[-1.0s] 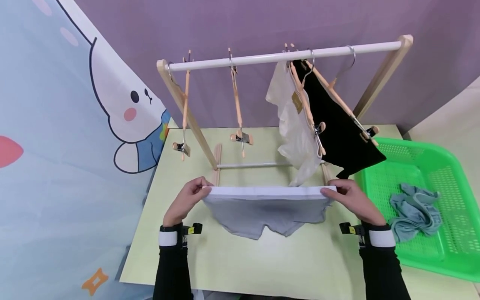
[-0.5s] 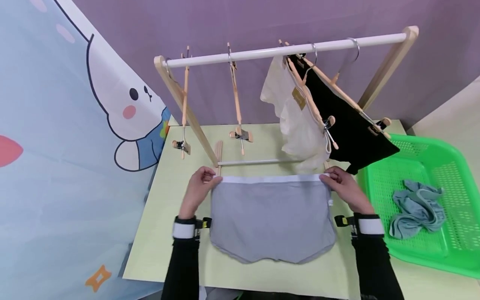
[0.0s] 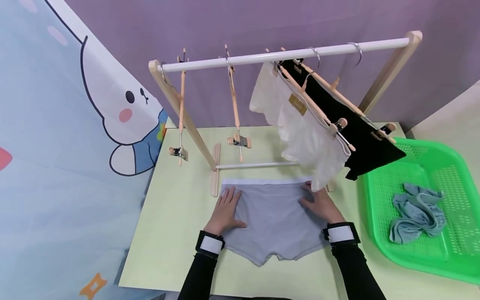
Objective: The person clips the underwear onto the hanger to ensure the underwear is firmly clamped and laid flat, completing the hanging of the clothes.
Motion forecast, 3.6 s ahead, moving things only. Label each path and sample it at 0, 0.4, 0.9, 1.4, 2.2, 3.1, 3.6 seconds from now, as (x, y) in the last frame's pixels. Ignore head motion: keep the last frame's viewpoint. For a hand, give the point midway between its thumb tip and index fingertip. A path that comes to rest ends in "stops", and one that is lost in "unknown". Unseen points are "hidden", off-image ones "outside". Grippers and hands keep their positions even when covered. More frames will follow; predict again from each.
wooden clip hanger: (235, 104) (235, 104) (235, 104) (235, 104) (235, 101) (263, 103) (264, 126)
left hand: (242, 209) (223, 181) (195, 138) (204, 140) stops
right hand: (301, 194) (301, 195) (300, 194) (276, 182) (231, 139) (265, 141) (271, 157)

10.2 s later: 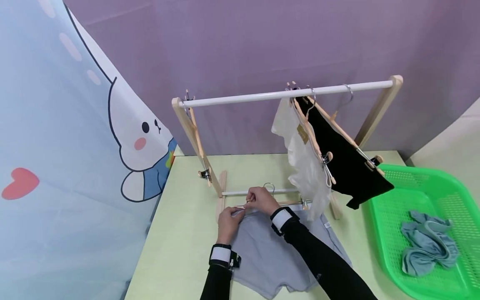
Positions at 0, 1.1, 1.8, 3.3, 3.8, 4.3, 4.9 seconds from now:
gray boxer briefs: (276, 250) (275, 248) (275, 247) (279, 246) (276, 249) (272, 251) (266, 222)
wooden clip hanger: (275, 204) (272, 202) (271, 203) (272, 202) (273, 208) (272, 211) (270, 191)
left hand: (242, 212) (240, 208) (239, 207) (231, 198) (209, 174) (213, 168) (214, 170)
right hand: (244, 205) (242, 201) (250, 199) (301, 196) (298, 215) (294, 221) (298, 211)

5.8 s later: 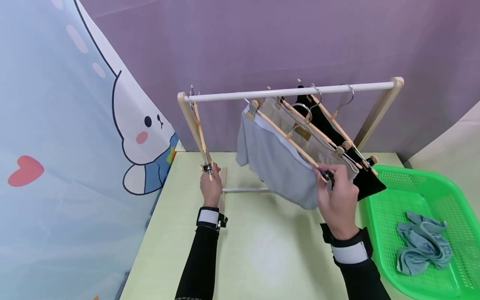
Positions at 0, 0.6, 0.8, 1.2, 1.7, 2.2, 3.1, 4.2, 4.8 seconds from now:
wooden clip hanger: (289, 139) (278, 121) (273, 126) (274, 124) (280, 125) stops
left hand: (215, 166) (215, 166) (215, 166) (215, 166) (215, 167) (214, 170) (278, 235) (337, 250) (369, 251)
right hand: (318, 169) (305, 149) (299, 150) (295, 162) (292, 216) (297, 234) (305, 240) (399, 223) (408, 236)

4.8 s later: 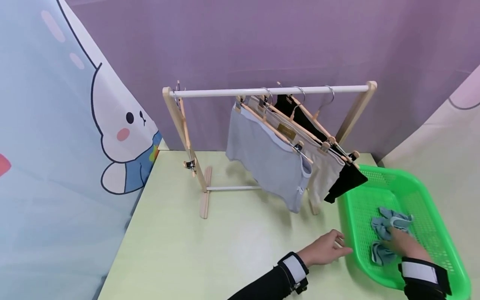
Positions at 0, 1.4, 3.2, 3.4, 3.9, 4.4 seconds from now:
teal boxer briefs: (390, 233) (399, 222) (316, 246) (310, 247) (301, 250) (273, 246)
right hand: (380, 229) (424, 200) (313, 225) (304, 231) (292, 230) (308, 232)

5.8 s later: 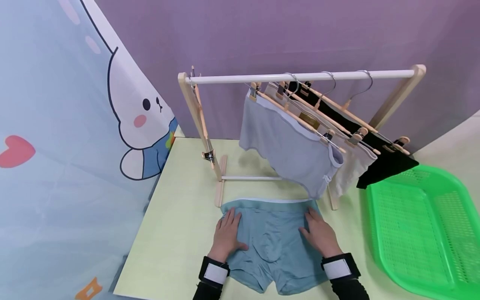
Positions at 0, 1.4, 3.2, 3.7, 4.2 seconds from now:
wooden clip hanger: (202, 115) (202, 115) (200, 118) (199, 118) (214, 118)
left hand: (242, 231) (212, 145) unknown
right hand: (302, 222) (300, 223) (168, 163) (178, 166) (201, 170)

